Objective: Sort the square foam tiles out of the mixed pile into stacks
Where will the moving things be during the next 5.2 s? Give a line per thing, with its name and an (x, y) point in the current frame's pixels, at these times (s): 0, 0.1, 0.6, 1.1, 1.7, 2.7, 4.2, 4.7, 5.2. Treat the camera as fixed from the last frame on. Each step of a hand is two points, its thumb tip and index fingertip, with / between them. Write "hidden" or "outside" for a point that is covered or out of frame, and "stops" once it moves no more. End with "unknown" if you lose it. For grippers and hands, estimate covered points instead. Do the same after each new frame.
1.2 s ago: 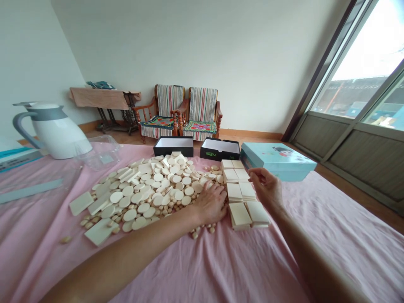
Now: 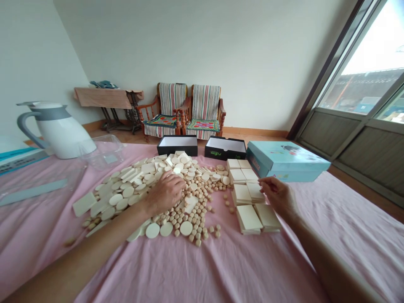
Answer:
mixed pile of cream discs, tiles and beads: (158, 195) (157, 194) (149, 196) (151, 196) (153, 199) (150, 197) stops
left hand: (181, 190)/(186, 191) (181, 188)/(186, 187) (228, 190)/(224, 171) (216, 183)/(223, 181) (199, 176)/(203, 172) (205, 175)/(209, 178) (213, 193)/(216, 193) (202, 180)/(203, 182) (231, 201)/(232, 195)

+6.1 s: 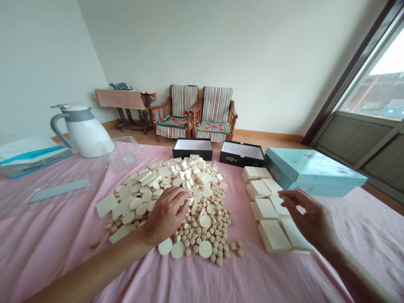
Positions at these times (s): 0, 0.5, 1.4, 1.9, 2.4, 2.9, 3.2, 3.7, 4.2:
cream square foam tile: (206, 178) (203, 177) (230, 171) hidden hidden hidden hidden hidden hidden
cream square foam tile: hidden hidden hidden (216, 159) (232, 176) hidden hidden hidden (231, 174)
cream square foam tile: hidden hidden hidden hidden hidden (197, 164) (196, 166) (231, 195) (234, 186)
left hand: (188, 200)/(193, 199) (172, 203)/(179, 202) stops
right hand: (283, 198)/(279, 196) (204, 181)/(211, 176) (237, 178)/(231, 169) (214, 163)/(212, 166) (237, 184)/(231, 175) (204, 159)/(201, 161) (201, 161)/(200, 161) (231, 186)/(226, 187) (232, 193)/(230, 181)

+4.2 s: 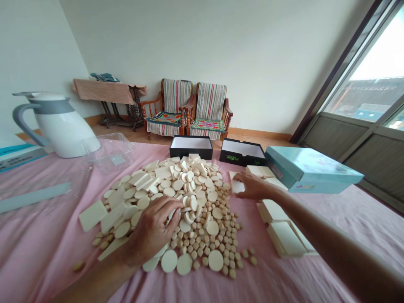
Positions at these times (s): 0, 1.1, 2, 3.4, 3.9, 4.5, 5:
cream square foam tile: (237, 186) hidden (240, 200) (234, 174) stops
left hand: (177, 209)/(183, 210) (176, 209)/(184, 209) (177, 208)/(183, 208) (176, 209)/(184, 209) (173, 206)/(181, 204) (163, 176)/(166, 164) (164, 180)/(166, 167)
right hand: (237, 194)/(233, 181) (214, 168)/(211, 163) (243, 192)/(235, 186) (235, 182)/(231, 169) (224, 201)/(220, 198) (243, 233)/(239, 241) (242, 240)/(236, 245)

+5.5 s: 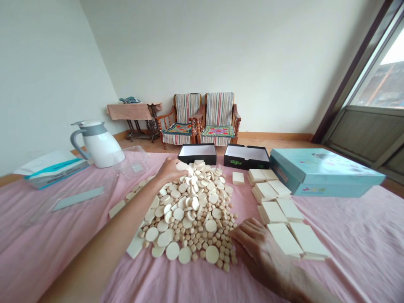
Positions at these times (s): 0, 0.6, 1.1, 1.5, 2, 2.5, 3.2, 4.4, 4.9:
small bunch of cream square foam tiles: (182, 167) (191, 167) (211, 176) (241, 202) (244, 204) stops
left hand: (186, 171)/(182, 167) (189, 169)/(189, 164) (217, 175)/(212, 174) (237, 189)/(237, 187) (247, 236)/(243, 224) (237, 235)/(240, 229) (206, 191)/(209, 188) (224, 196)/(229, 196) (216, 188)/(222, 188)
right hand: (235, 240)/(231, 247) (237, 240)/(238, 252) (236, 241)/(239, 252) (236, 242)/(241, 256) (246, 235)/(239, 235) (255, 220)/(249, 220) (255, 219)/(250, 218) (260, 214)/(254, 215) (255, 231)/(251, 238)

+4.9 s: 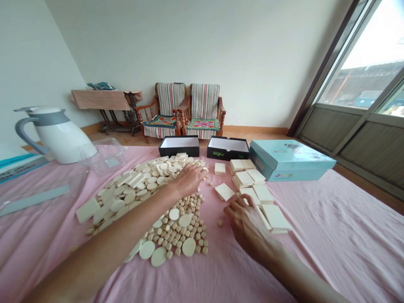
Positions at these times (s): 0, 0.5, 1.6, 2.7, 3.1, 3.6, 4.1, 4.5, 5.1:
small bunch of cream square foam tiles: (224, 192) (224, 192) (224, 192) (221, 180) stops
cream square foam tile: hidden (188, 184) (188, 184) (188, 184) (188, 184) (190, 184) (209, 164) (219, 166) hidden
left hand: (198, 180)/(204, 179) (169, 172)/(174, 172) (177, 202)/(181, 202) stops
right hand: (233, 216)/(229, 223) (218, 222)/(214, 230) (214, 182)/(214, 184) (223, 187)/(221, 176) (224, 188)/(221, 174) (198, 192)/(189, 179) (212, 172)/(209, 160) (222, 172)/(220, 163) (185, 159)/(186, 152)

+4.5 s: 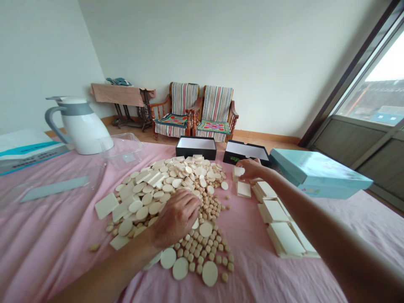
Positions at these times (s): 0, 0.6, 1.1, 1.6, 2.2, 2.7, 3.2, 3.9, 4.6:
cream square foam tile: (198, 157) (198, 157) (190, 159) (210, 161) (247, 183) (244, 185) stops
left hand: (198, 206)/(202, 208) (198, 205)/(201, 207) (197, 206)/(201, 209) (198, 206)/(202, 210) (197, 206)/(202, 208) (198, 202)/(203, 202) (193, 152)/(195, 149) (191, 153)/(192, 156) (177, 161)/(179, 160)
right hand: (240, 178)/(237, 169) (202, 161)/(203, 153) (191, 165)/(197, 162) (212, 168)/(208, 156) (246, 191)/(246, 180) (240, 183)/(238, 180) (222, 242)/(225, 246) (224, 235)/(232, 244) (232, 236)/(232, 249)

